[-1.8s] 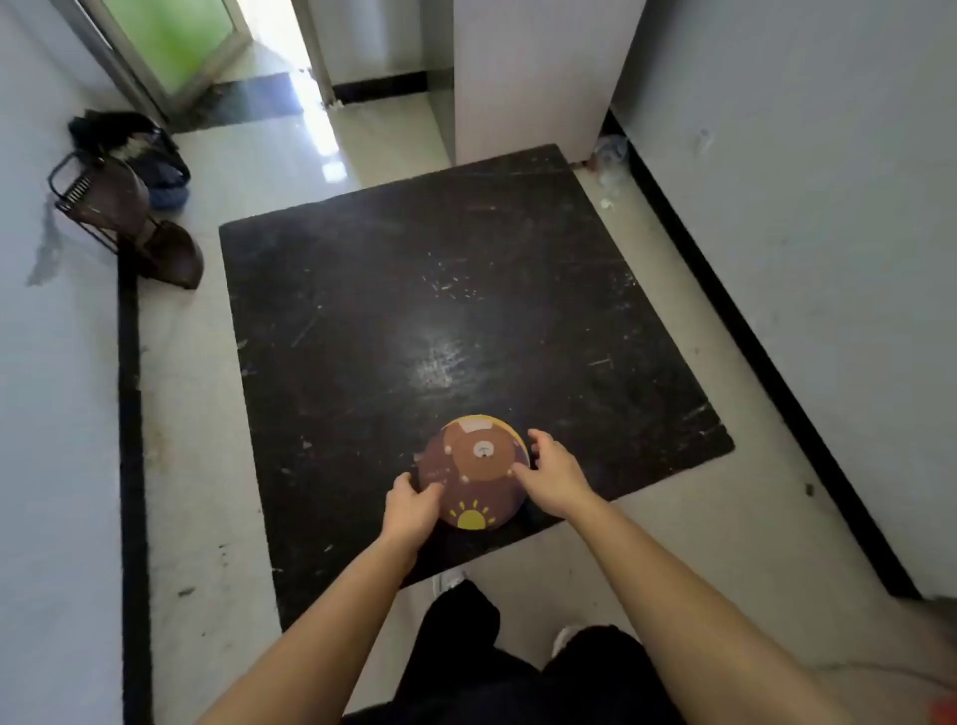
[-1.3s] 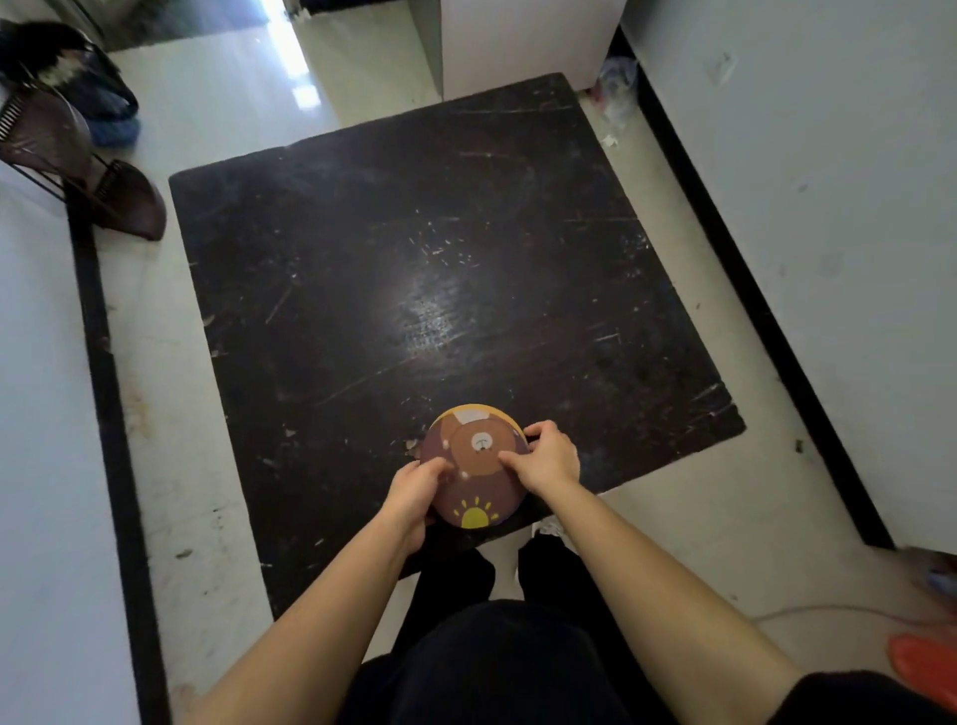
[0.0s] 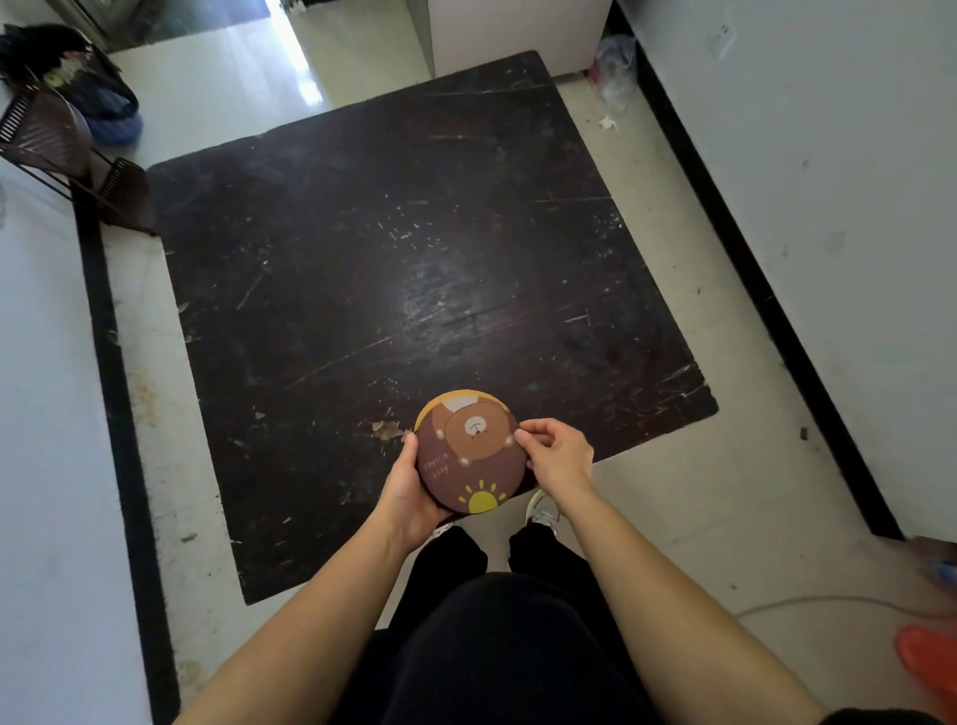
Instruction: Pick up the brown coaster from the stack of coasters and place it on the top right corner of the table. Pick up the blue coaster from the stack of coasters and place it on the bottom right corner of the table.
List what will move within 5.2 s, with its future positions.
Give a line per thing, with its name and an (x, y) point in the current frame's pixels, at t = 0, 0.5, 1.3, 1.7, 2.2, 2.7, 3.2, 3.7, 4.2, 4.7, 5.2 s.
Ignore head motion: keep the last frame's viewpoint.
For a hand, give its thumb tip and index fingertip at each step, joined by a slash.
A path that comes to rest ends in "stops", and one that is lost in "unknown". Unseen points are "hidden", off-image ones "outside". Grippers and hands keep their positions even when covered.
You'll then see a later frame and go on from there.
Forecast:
brown bear and sun coaster: (470, 454) (487, 465) (383, 376) (253, 321) (282, 365) (391, 399) (439, 417) (437, 425) stops
blue dog coaster: hidden (464, 410) (300, 477) (273, 489) (273, 495) (297, 486) (345, 438) (431, 377) (684, 299) (689, 217) (563, 189)
yellow rabbit coaster: (446, 398) (457, 399) (238, 447) (206, 463) (212, 463) (242, 448) (297, 387) (382, 318) (571, 354) (589, 323) (558, 343)
pink teddy and balloon coaster: hidden hidden hidden hidden hidden hidden hidden hidden (615, 413) (637, 367) (608, 370)
left hand: (410, 437)/(461, 443) (431, 436)/(467, 444) (239, 493)/(265, 484) (206, 511)/(237, 494) (208, 511)/(241, 496) (239, 493)/(268, 483) (287, 434)/(320, 428) (369, 371)/(410, 357) (545, 366)/(570, 352) (568, 336)/(572, 333) (547, 359)/(534, 376)
right hand: (517, 432)/(517, 432) (528, 443)/(527, 432) (422, 378)/(423, 363) (270, 325)/(266, 310) (320, 370)/(322, 356) (430, 400)/(431, 392) (431, 390)/(445, 387) (490, 355)/(497, 350) (737, 305)/(738, 300) (730, 204)/(723, 200) (605, 160)/(594, 160)

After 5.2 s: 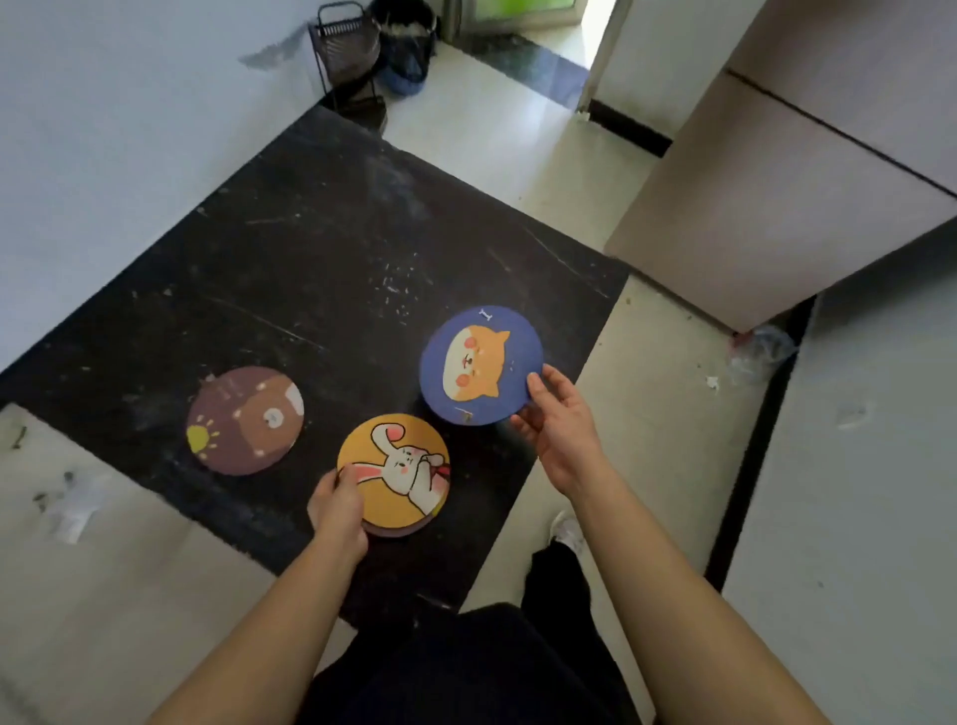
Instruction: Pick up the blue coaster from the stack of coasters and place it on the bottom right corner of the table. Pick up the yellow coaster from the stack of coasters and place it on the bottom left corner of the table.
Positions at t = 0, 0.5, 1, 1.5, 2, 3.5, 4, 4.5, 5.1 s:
blue dog coaster: (480, 366) (500, 416) stops
yellow rabbit coaster: (393, 471) (395, 470) (395, 470) (394, 475) (400, 430) (482, 156) (450, 223) (439, 217) (438, 220)
pink teddy and balloon coaster: (392, 532) (377, 527) (377, 527) (404, 503) (431, 480) (496, 248) (482, 272) (506, 256) (469, 257)
left hand: (355, 469)/(344, 472) (474, 451)/(448, 452) (469, 459)/(464, 452) (382, 503)/(349, 534) (361, 458)/(360, 454) (487, 278)/(481, 284) (508, 279)/(502, 295) (516, 239)/(524, 266) (479, 236)/(476, 244)
right hand: (528, 380)/(528, 372) (554, 394)/(545, 393) (534, 406)/(523, 381) (458, 415)/(444, 401) (418, 407)/(434, 400) (504, 113)/(501, 113) (448, 182)/(442, 185) (431, 177)/(424, 183) (422, 180)/(402, 196)

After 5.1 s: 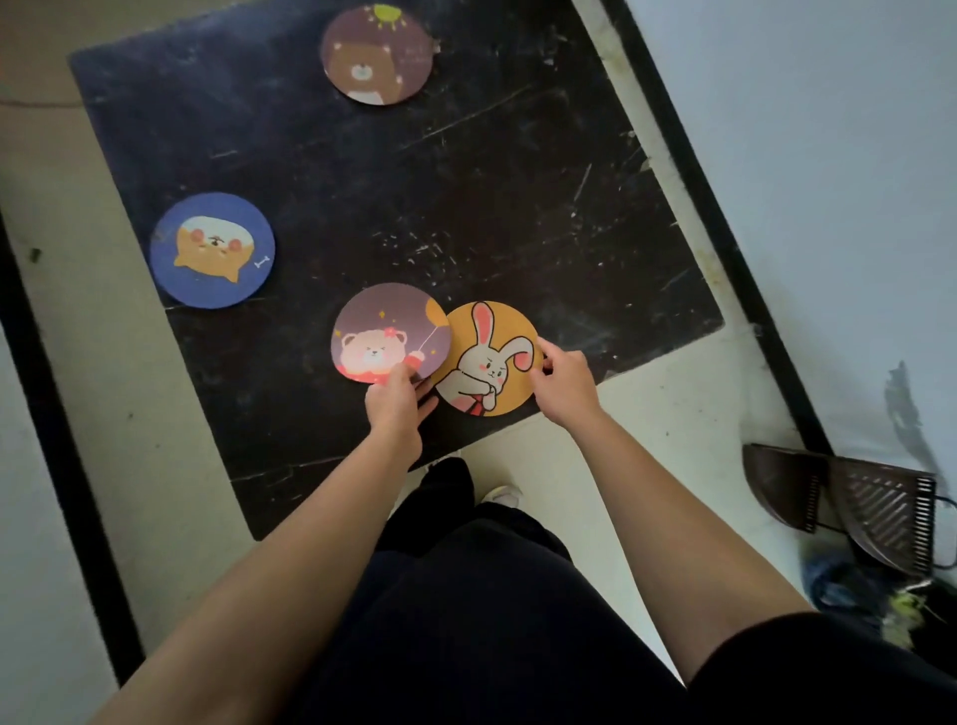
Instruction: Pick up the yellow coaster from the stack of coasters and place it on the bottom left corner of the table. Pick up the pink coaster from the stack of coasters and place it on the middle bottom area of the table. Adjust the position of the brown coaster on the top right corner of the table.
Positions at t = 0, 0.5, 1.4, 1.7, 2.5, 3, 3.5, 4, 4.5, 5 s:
brown bear and sun coaster: (377, 55) (377, 55) (377, 55) (377, 55) (377, 55) (377, 55) (377, 55) (377, 55) (377, 55) (354, 52)
pink teddy and balloon coaster: (390, 335) (382, 328) (659, 247) (684, 208) (574, 128) (566, 139) (569, 147) (577, 134) stops
left hand: (413, 368)/(416, 369) (390, 368)/(367, 362) (646, 275)/(637, 265) (679, 250)/(666, 241) (595, 163)/(587, 168) (605, 169)/(594, 191) (603, 181)/(593, 192) (586, 163)/(577, 188) (465, 85)/(454, 136) (394, 44)/(400, 90)
right hand: (536, 361)/(539, 337) (532, 351)/(541, 337) (731, 219)/(711, 208) (748, 167)/(730, 162) (586, 66)/(572, 75) (558, 78)/(539, 91) (567, 87)/(537, 99) (558, 63)/(516, 69) outside (336, 5)/(302, 28)

